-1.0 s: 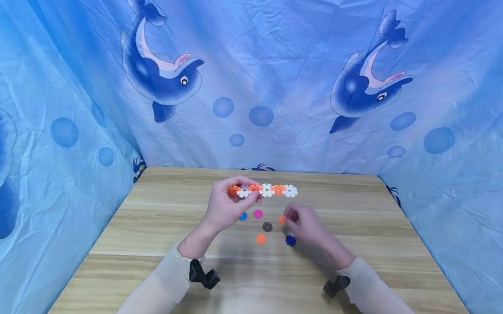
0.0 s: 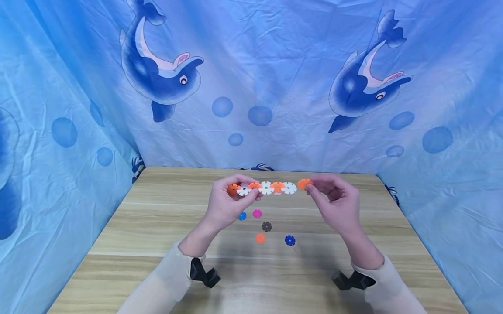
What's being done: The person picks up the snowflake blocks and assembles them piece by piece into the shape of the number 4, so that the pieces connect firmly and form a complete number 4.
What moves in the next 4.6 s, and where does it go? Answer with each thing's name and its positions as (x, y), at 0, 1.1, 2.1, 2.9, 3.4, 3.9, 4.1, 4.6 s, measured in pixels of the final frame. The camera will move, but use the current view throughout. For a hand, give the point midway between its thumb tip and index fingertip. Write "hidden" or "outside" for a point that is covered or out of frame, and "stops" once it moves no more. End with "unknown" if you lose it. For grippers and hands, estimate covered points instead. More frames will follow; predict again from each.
orange and white snowflake block chain: (266, 188) (266, 189) (275, 186) (280, 179) (271, 166) stops
orange snowflake block: (304, 184) (300, 189) (308, 178) (310, 165) (299, 146) (296, 144) (296, 144) (300, 146)
left hand: (254, 189) (254, 191) (258, 192) (252, 192) (247, 185) stops
right hand: (306, 185) (302, 192) (310, 179) (312, 163) (287, 190) (268, 208) (272, 199) (272, 195)

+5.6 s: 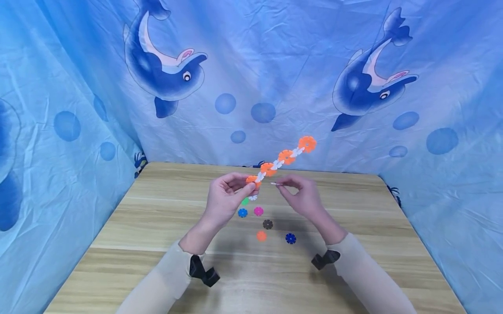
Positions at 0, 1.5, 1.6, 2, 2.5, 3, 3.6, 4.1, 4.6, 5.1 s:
orange and white snowflake block chain: (277, 164) (285, 167) (283, 164) (281, 164) (281, 166) (282, 167) (282, 167) (284, 167) stops
orange snowflake block: (307, 144) (319, 148) (316, 145) (315, 145) (315, 147) (315, 148) (316, 149) (318, 149) stops
orange snowflake block: (262, 235) (262, 235) (262, 235) (262, 235) (263, 237) (268, 241) (273, 236) (287, 197) (293, 184) (289, 185)
right hand: (272, 187) (276, 193) (272, 202) (260, 235) (260, 244) (259, 247) (264, 241) (278, 200) (288, 184) (285, 185)

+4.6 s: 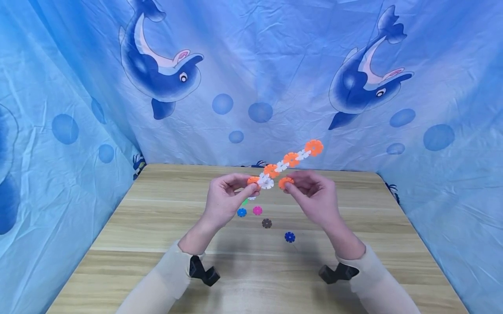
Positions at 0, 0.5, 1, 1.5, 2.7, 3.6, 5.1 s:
orange snowflake block: (314, 148) (315, 150) (316, 152) (320, 157) (310, 147) stops
orange snowflake block: (286, 183) (282, 184) (280, 185) (281, 185) (273, 182) stops
white snowflake block: (251, 199) (251, 199) (251, 199) (251, 199) (251, 199) (252, 198) (290, 179)
right hand: (283, 183) (280, 184) (279, 188) (279, 191) (279, 202) (243, 193) (286, 180)

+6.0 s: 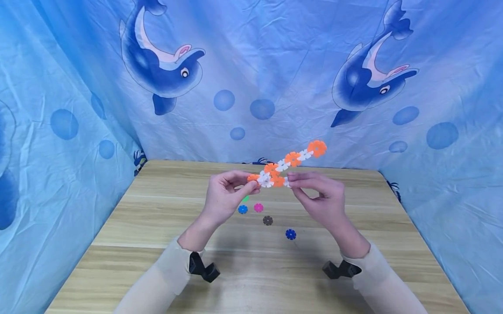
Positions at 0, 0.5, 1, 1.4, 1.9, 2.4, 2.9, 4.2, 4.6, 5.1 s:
orange and white snowflake block chain: (282, 165) (285, 168) (276, 163) (276, 163) (276, 164) (277, 165) (279, 165) (280, 168) (270, 172) (264, 176)
orange snowflake block: (317, 148) (321, 152) (312, 146) (311, 147) (312, 148) (312, 150) (315, 149) (315, 152) (302, 156) (295, 160)
orange snowflake block: (279, 181) (281, 183) (273, 178) (272, 177) (273, 179) (274, 181) (275, 180) (277, 182) (270, 184) (264, 186)
white snowflake block: (287, 182) (289, 185) (284, 178) (283, 177) (284, 181) (284, 182) (286, 181) (288, 182) (281, 185) (274, 188)
dark blue snowflake block: (291, 234) (291, 234) (291, 234) (291, 234) (290, 233) (294, 228) (304, 185) (298, 180) (292, 184) (285, 187)
right hand: (288, 186) (288, 187) (288, 199) (287, 226) (285, 237) (286, 232) (299, 186) (294, 184) (286, 185) (282, 189)

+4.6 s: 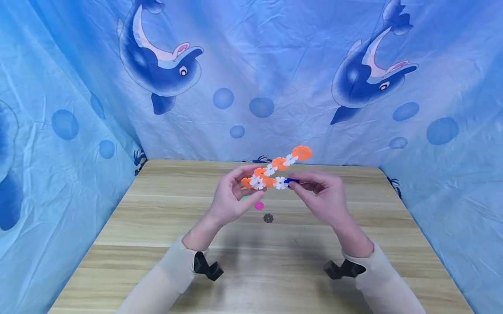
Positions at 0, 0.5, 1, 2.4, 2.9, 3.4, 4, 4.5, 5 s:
orange and white snowflake block chain: (270, 170) (264, 174) (256, 169) (256, 169) (256, 169) (256, 168) (256, 168) stops
orange snowflake block: (302, 154) (295, 158) (284, 150) (284, 150) (284, 148) (284, 148) (284, 148) (287, 149) (288, 150)
orange snowflake block: (270, 182) (264, 185) stops
white snowflake block: (281, 183) (274, 186) (268, 183) stops
dark blue snowflake block: (292, 181) (285, 185) (279, 182) (279, 182) (279, 181) (279, 182) (279, 181) (281, 182) (282, 184)
brown snowflake block: (268, 218) (268, 218) (268, 218) (268, 217) (271, 216) (286, 200) (293, 181) stops
right hand: (286, 183) (282, 187) (271, 201) (260, 215) (262, 220) (279, 198) (293, 183) (291, 185) (291, 186)

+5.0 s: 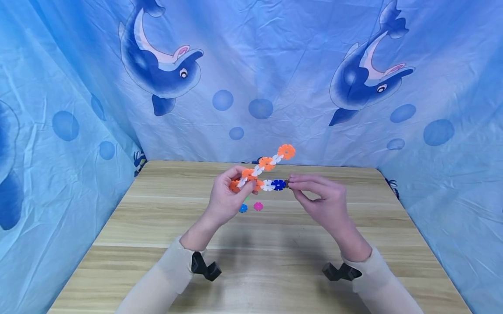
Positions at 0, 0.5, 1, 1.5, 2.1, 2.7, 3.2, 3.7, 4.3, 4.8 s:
right hand: (289, 187) (287, 190) (284, 190) (289, 178) (280, 178) (268, 186) (259, 194) (250, 204) (249, 210) (255, 211)

